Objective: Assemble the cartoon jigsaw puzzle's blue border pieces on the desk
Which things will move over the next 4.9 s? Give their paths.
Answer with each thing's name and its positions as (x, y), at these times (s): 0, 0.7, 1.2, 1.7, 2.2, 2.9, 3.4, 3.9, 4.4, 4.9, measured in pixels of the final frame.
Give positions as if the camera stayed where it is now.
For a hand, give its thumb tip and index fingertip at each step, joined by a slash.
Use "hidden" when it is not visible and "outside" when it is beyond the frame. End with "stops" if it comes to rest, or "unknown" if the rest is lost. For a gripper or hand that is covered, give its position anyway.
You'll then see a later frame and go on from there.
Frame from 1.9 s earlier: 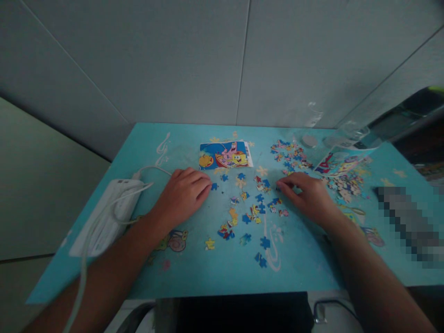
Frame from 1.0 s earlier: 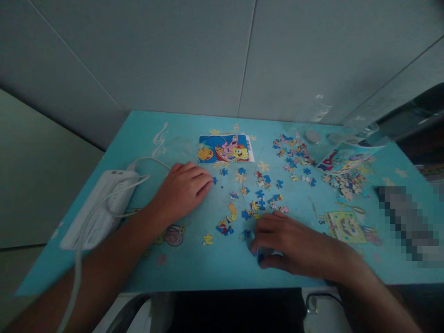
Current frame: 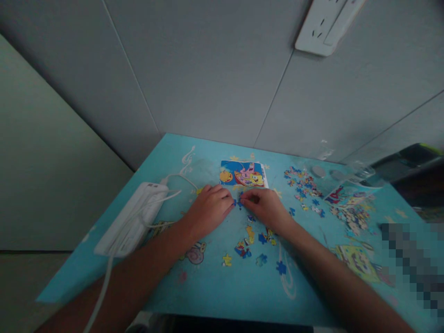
right hand: (243, 201)/(240, 201) (241, 201)/(238, 203) (249, 193)/(247, 193) (246, 197)/(245, 195) (247, 196)/(242, 198) (243, 199)/(241, 200) (252, 196)/(246, 195) (279, 193)/(274, 193) (246, 205)/(242, 198) (250, 200)/(245, 195)

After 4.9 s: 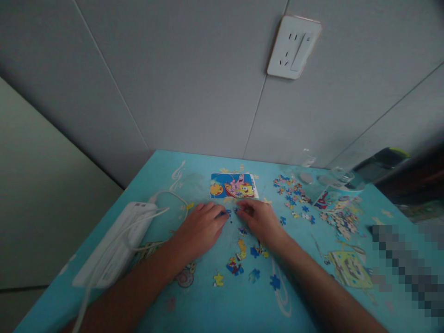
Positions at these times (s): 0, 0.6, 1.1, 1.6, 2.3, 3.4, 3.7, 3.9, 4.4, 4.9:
blue jigsaw piece: (237, 211) (244, 201) (233, 210) stops
right hand: (241, 212)/(236, 207) (247, 201)/(244, 196) (239, 209)/(234, 207) (235, 210)/(236, 212) (234, 211)/(236, 215) (235, 215)/(231, 213) stops

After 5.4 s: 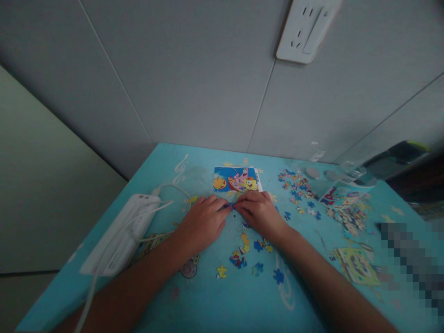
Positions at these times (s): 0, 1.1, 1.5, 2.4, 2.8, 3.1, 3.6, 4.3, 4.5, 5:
blue jigsaw piece: hidden hidden hidden hidden hidden hidden (255, 200) (255, 200) (255, 200) (235, 205)
right hand: (237, 209)/(235, 210) (239, 207)/(235, 202) (240, 205)/(238, 206) (240, 204)/(237, 207) (248, 199)/(243, 197) (239, 207)/(236, 204) (268, 198)/(260, 195) (260, 201)/(255, 195) (256, 201)/(254, 200) (238, 205)/(234, 206)

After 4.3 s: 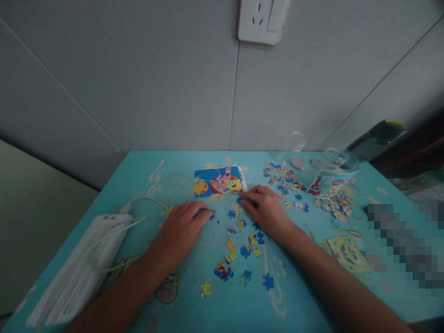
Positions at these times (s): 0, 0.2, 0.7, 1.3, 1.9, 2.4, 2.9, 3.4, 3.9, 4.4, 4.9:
blue jigsaw piece: (239, 201) (239, 201) (219, 210) (218, 210) (233, 207) (236, 204) (276, 190) (279, 205) (266, 204) (223, 209) (221, 212)
right hand: (244, 202)/(239, 196) (240, 202)/(239, 201) (222, 209)/(218, 211) (222, 208)/(217, 212) (235, 211)/(233, 207) (240, 203)/(235, 203) (280, 192)/(274, 189) (278, 211)/(277, 207) (266, 207)/(265, 207) (226, 208)/(222, 210) (228, 210)/(224, 205)

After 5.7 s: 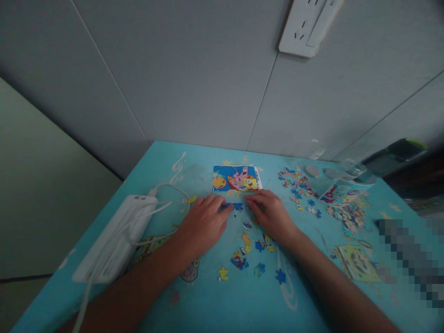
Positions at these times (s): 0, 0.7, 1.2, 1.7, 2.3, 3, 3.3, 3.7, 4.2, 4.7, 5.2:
blue jigsaw piece: (239, 207) (239, 207) (274, 199) (289, 210) (284, 212) (285, 211) (285, 211) (285, 211) (285, 211) (285, 211) hidden
right hand: (250, 202)/(242, 200) (242, 210)/(239, 203) (277, 198)/(274, 199) (292, 209)/(288, 209) (287, 209)/(285, 209) (294, 201)/(290, 201) (295, 200)/(290, 200) (293, 202)/(289, 202) (288, 203)/(284, 203) (287, 205)/(281, 204) (283, 209)/(276, 204)

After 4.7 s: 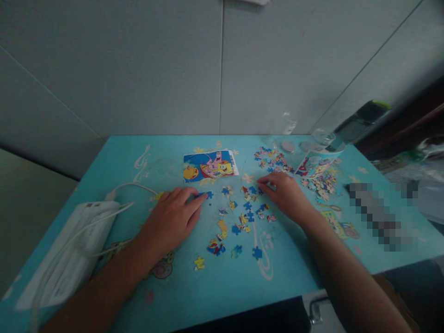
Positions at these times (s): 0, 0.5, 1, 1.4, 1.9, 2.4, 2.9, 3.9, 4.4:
blue jigsaw piece: (250, 216) (250, 216) (250, 216) (250, 216) (251, 216) (251, 216) (247, 204) (231, 196) (216, 193)
right hand: (262, 185)/(257, 184) (258, 190)/(252, 185) (259, 188)/(253, 186) (257, 194)/(252, 193) (257, 221)/(249, 214) (256, 221)/(250, 213) (250, 208)/(246, 204) (231, 193)/(230, 191) (217, 191)/(215, 193)

